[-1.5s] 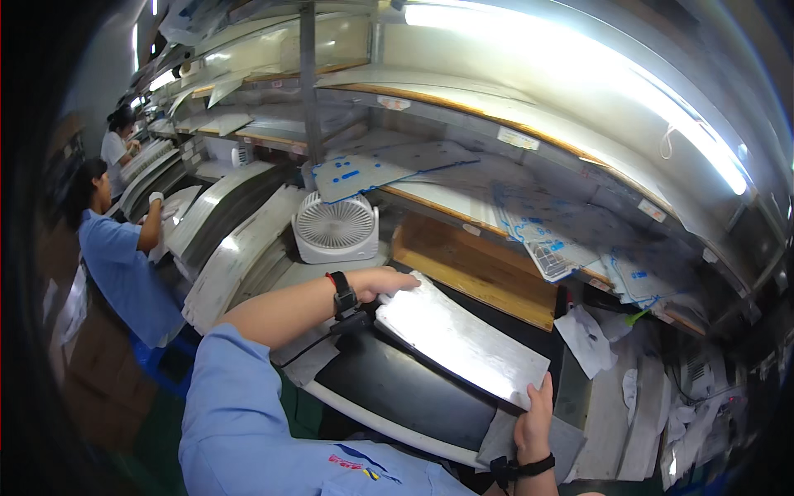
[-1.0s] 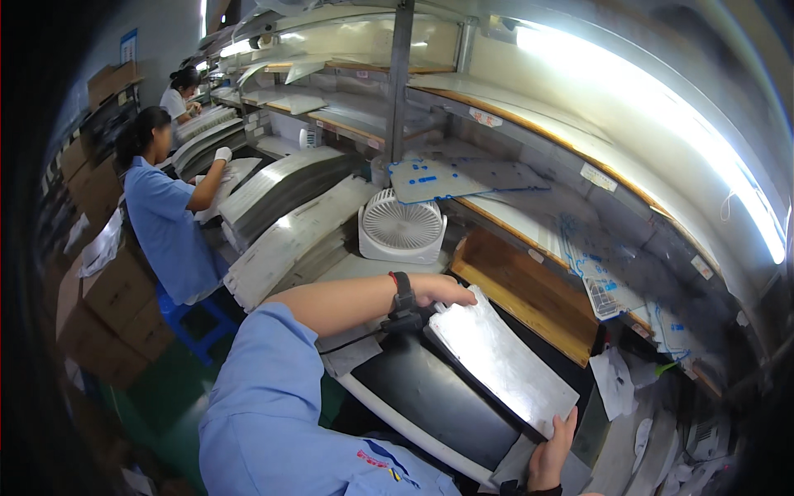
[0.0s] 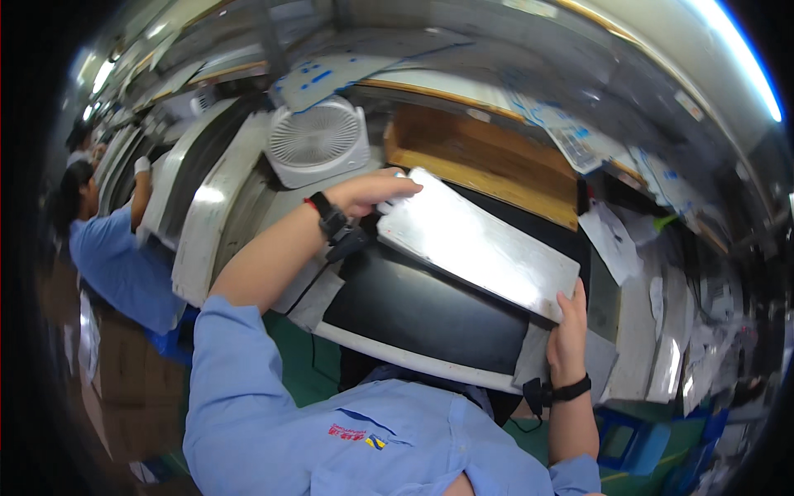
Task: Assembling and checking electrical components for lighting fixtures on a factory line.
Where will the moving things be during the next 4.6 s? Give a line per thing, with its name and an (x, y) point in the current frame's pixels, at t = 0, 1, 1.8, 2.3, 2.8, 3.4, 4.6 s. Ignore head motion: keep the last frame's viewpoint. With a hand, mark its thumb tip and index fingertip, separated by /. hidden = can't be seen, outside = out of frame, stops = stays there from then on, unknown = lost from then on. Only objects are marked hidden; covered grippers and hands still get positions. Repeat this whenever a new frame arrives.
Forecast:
stack of silvery circuit film sheets: (478, 248) (479, 259) (477, 256) (472, 258) (467, 273) (463, 299) (483, 274)
left hand: (418, 191)/(421, 196) (388, 246)/(397, 188) (406, 250)/(424, 194) (389, 250)/(400, 211) (394, 219)/(403, 196) (397, 169)/(405, 181) (367, 229)/(366, 214)
right hand: (562, 294)/(572, 276) (553, 314)/(598, 263) (541, 307)/(557, 256) (551, 308)/(571, 274) (554, 325)/(567, 308) (514, 347)/(515, 346) (585, 306)/(578, 300)

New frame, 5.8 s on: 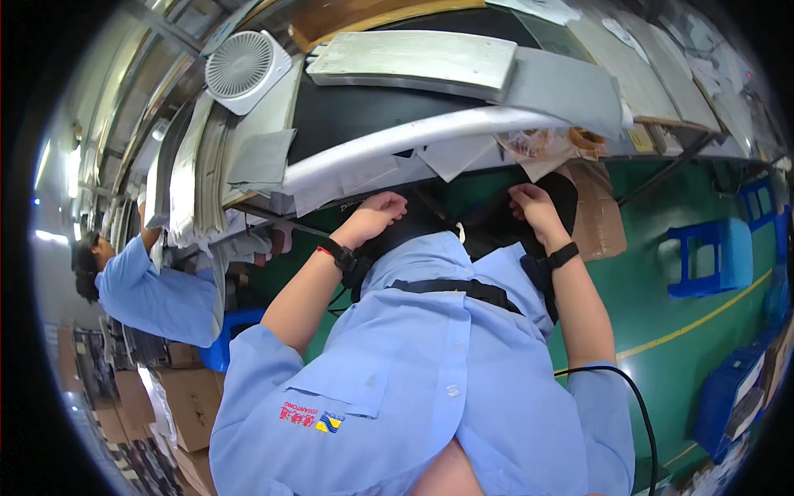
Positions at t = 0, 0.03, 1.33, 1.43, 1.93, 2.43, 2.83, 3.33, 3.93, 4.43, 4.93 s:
left hand: (401, 206)/(405, 204) (403, 206)/(407, 204) (413, 203)/(418, 201) (409, 198)/(412, 197) (425, 185)/(427, 183) (461, 177)/(460, 171) (466, 168)/(464, 162) (483, 144)/(484, 141) (497, 125)/(503, 124) (498, 125)/(509, 125) (496, 122)/(513, 124)
right hand: (512, 189)/(509, 194) (513, 189)/(511, 194) (530, 193)/(525, 195) (528, 192)/(522, 194) (519, 192)/(512, 190) (556, 179)/(551, 178) (567, 172)/(563, 172) (545, 154)/(547, 149) (537, 153)/(543, 142) (549, 169)/(550, 157) (547, 164)/(550, 153)

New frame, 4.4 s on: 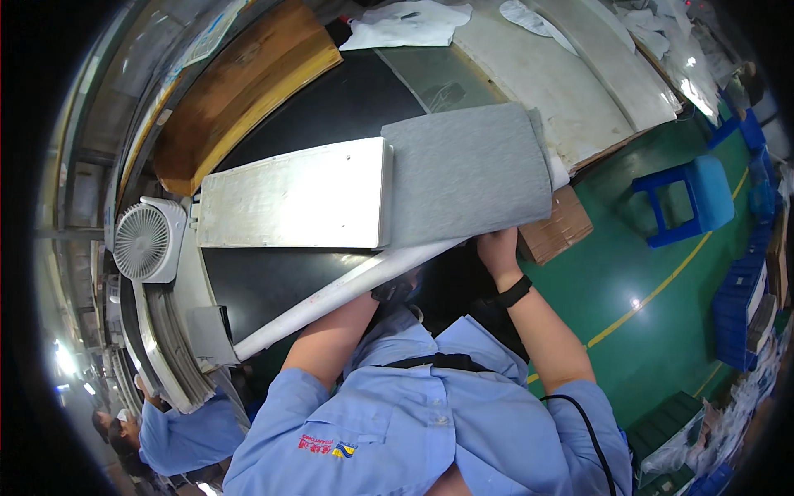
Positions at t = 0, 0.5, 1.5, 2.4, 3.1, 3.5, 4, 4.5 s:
white wiping cloth: (406, 25) (406, 25) (406, 25) (406, 25) (406, 25) (406, 25) (400, 35) (498, 305)
left hand: (408, 200)/(421, 190) (403, 208)/(424, 197) (396, 185)/(424, 177) (434, 291)/(431, 278) outside (463, 257)/(472, 260) (423, 218)/(445, 204) (496, 301)/(506, 288)
right hand: (481, 223)/(479, 209) (477, 217)/(477, 204) (474, 213)/(474, 201) (510, 241)/(521, 221) (547, 252)/(557, 234) (542, 96)/(532, 65) (446, 47)/(447, 47) (481, 322)/(502, 279)

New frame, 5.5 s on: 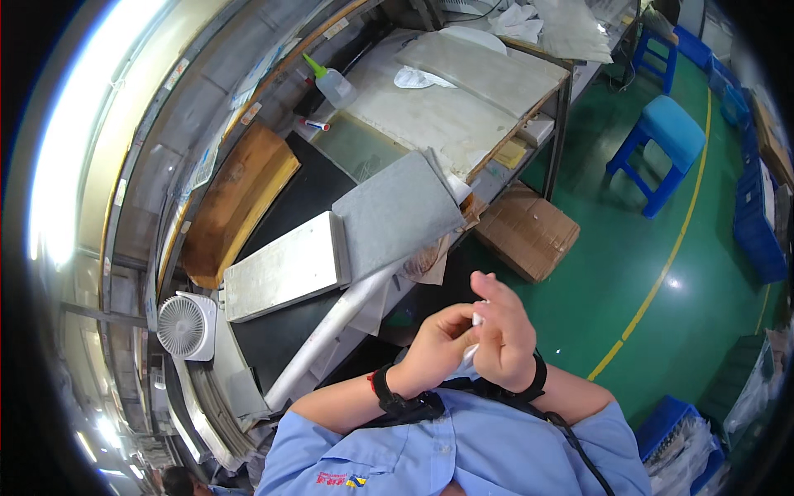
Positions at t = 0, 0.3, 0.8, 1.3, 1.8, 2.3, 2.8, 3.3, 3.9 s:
white wiping cloth: (474, 337) (467, 314) (469, 305) (458, 230) (445, 159) (336, 130) stops
yellow paper strip: (510, 154) (510, 154) (510, 154) hidden hidden hidden hidden hidden (493, 296)
left hand: (485, 328)/(490, 315) (476, 321)/(482, 305) (470, 317)/(478, 302) (457, 318)/(459, 309) (409, 327)/(415, 326) (394, 333)/(400, 335) (419, 321)/(431, 330) (432, 310)/(441, 320) (476, 296)/(483, 249)
right hand: (486, 320)/(470, 303) (461, 313)/(459, 281) (468, 286)/(458, 291) (422, 331)/(425, 323) (426, 114)/(407, 135) (527, 153)/(522, 151) (518, 155)/(537, 149) (533, 154)/(537, 156) (545, 287)/(536, 267)

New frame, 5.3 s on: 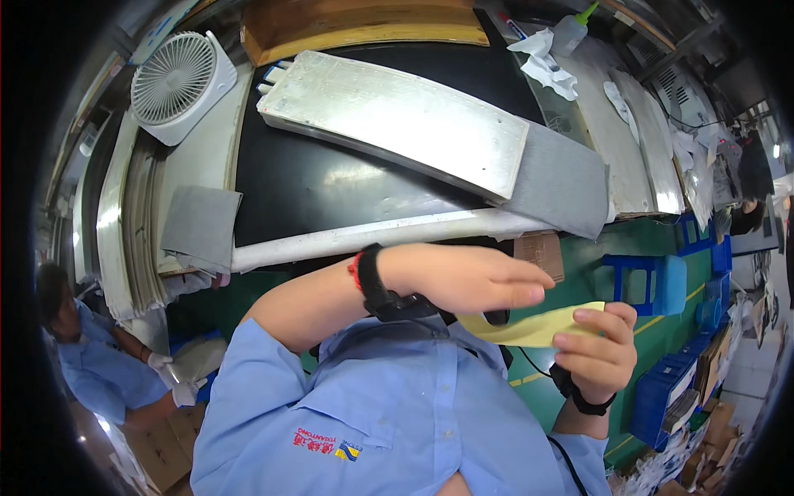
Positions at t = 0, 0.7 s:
yellow paper strip: (533, 329) (520, 294)
left hand: (535, 299)/(537, 303) (529, 261)/(520, 285)
right hand: (563, 351)/(564, 356) (572, 293)/(571, 255)

